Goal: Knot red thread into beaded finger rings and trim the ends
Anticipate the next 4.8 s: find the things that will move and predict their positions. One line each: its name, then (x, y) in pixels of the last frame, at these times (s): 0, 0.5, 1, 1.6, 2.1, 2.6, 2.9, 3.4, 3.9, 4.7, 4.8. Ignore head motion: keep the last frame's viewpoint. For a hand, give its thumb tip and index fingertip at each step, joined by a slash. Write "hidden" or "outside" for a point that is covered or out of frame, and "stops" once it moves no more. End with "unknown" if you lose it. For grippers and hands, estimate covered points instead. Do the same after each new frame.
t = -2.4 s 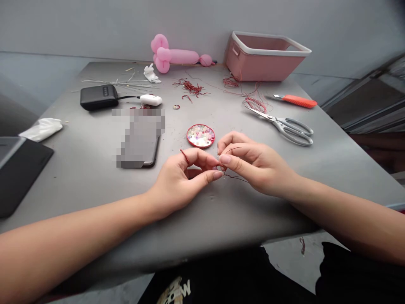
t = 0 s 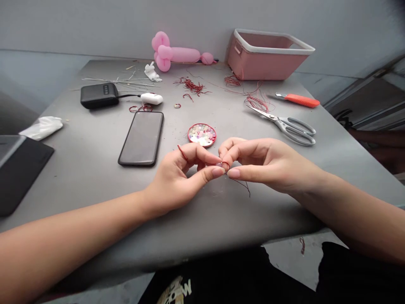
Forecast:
red thread ring with loose ends: (225, 167) (225, 168) (221, 162) (223, 164) (219, 158) (218, 164) (221, 168) (223, 169) (225, 169) (222, 168) (221, 164)
left hand: (226, 172)/(219, 169) (232, 176)/(220, 168) (224, 162)/(216, 160) (227, 170)/(219, 163) (224, 166)/(212, 161) (219, 170)/(215, 168) (214, 173)/(216, 174) (224, 175)/(218, 172) (223, 174)/(220, 171) (222, 171)/(218, 169) (220, 169)/(214, 166)
right hand: (226, 174)/(225, 174) (227, 164)/(224, 172) (230, 144)/(227, 162) (222, 159)/(227, 167) (224, 159)/(220, 158) (225, 160)/(219, 164) (222, 166)/(222, 175) (223, 168)/(220, 170) (230, 164)/(227, 177) (221, 158)/(226, 176) (224, 156)/(225, 164)

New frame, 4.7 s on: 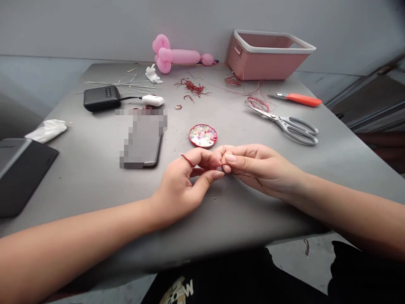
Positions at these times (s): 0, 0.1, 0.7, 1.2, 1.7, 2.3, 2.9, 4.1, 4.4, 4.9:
red thread ring with loose ends: (224, 168) (222, 165) (221, 163) (221, 165) (218, 163) (219, 163) (221, 169) (219, 170) (221, 170) (222, 168)
left hand: (223, 172)/(220, 169) (222, 169)/(216, 167) (223, 169)/(211, 166) (216, 167)/(208, 168) (217, 166)/(204, 168) (218, 165)/(203, 166) (219, 172)/(210, 170) (220, 174)/(209, 174) (219, 175)/(207, 175) (218, 174)/(209, 170)
right hand: (222, 159)/(228, 177) (225, 156)/(226, 165) (224, 161)/(216, 158) (219, 168)/(216, 168) (217, 163)/(217, 168) (221, 166)/(221, 167) (222, 167)/(226, 176) (222, 166)/(220, 171) (220, 162)/(221, 172) (225, 155)/(225, 168)

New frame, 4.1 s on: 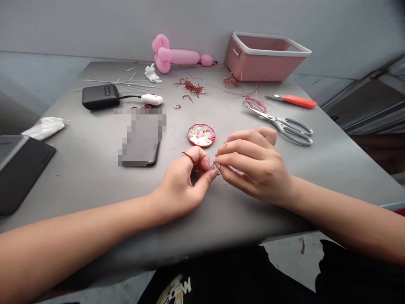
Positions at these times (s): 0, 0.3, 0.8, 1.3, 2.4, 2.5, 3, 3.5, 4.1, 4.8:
left hand: (217, 172)/(207, 172) (217, 173)/(205, 173) (216, 172)/(207, 169) (217, 171)/(219, 166) (219, 175)/(220, 170) (218, 173)/(220, 168) (214, 168)/(218, 165) (218, 174)/(222, 164) (213, 170)/(213, 166) (213, 175)/(212, 170)
right hand: (220, 165)/(218, 169) (218, 160)/(218, 170) (222, 154)/(222, 166) (223, 158)/(233, 162) (228, 162)/(221, 165) (226, 161)/(220, 165) (221, 165)/(216, 169) (223, 163)/(221, 165) (217, 167)/(221, 158) (223, 170)/(225, 165)

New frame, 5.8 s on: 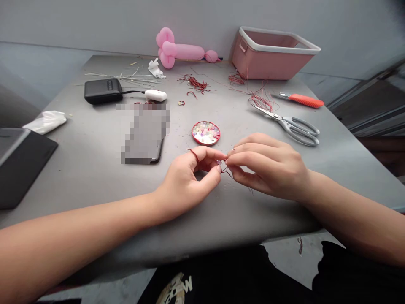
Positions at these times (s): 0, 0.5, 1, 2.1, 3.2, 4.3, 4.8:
left hand: (221, 169)/(225, 160) (226, 169)/(227, 161) (228, 168)/(225, 161) (226, 170)/(227, 169) (229, 168)/(227, 165) (225, 164)/(224, 155) (227, 170)/(229, 161)
right hand: (231, 168)/(230, 172) (236, 161)/(234, 171) (235, 159)/(232, 169) (228, 163)/(234, 174) (233, 161)/(230, 165) (232, 164)/(232, 173) (227, 174)/(237, 182)

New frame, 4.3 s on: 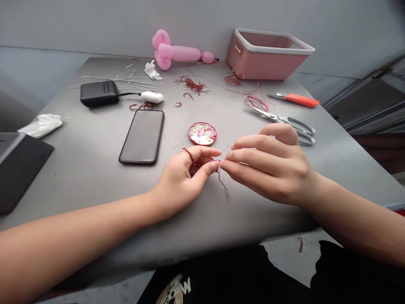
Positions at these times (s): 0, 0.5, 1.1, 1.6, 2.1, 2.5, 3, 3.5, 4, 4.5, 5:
red thread ring with loose ends: (220, 166) (222, 170) (224, 169) (225, 167) (224, 164) (223, 163) (220, 161) (222, 159) (224, 163) (215, 156) (219, 156)
left hand: (221, 165)/(221, 156) (223, 171)/(226, 162) (222, 165)/(227, 165) (229, 173)/(231, 167) (227, 168)/(224, 163) (225, 167)/(221, 164) (221, 164)/(215, 161) (226, 169)/(219, 157) (230, 164)/(222, 161) (221, 156)/(209, 153) (227, 165)/(210, 159)
right hand: (228, 165)/(228, 173) (224, 175)/(233, 183) (228, 167)/(234, 177) (229, 168)/(228, 174) (226, 169)/(232, 169) (231, 157)/(231, 160) (228, 152)/(231, 156) (223, 162)/(225, 160) (226, 163)/(228, 167) (231, 148)/(231, 139) (230, 157)/(222, 163)

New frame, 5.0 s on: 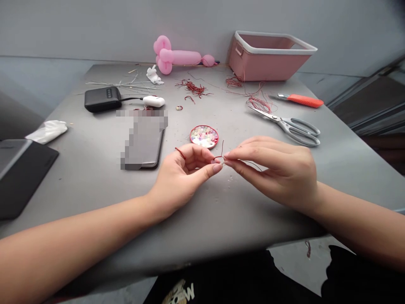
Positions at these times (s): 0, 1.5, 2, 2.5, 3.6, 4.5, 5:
red thread ring with loose ends: (220, 160) (224, 169) (222, 165) (224, 174) (220, 168) (224, 171) (224, 171)
left hand: (229, 169)/(212, 163) (225, 168)/(219, 167) (227, 169)/(217, 163) (232, 177)/(228, 167) (222, 168)/(219, 166) (227, 172)/(220, 171) (227, 171)/(221, 170)
right hand: (231, 162)/(224, 168) (226, 168)/(227, 175) (228, 165)/(225, 166) (227, 175)/(232, 189) (230, 165)/(230, 170) (224, 171)/(230, 174) (224, 168)/(229, 174)

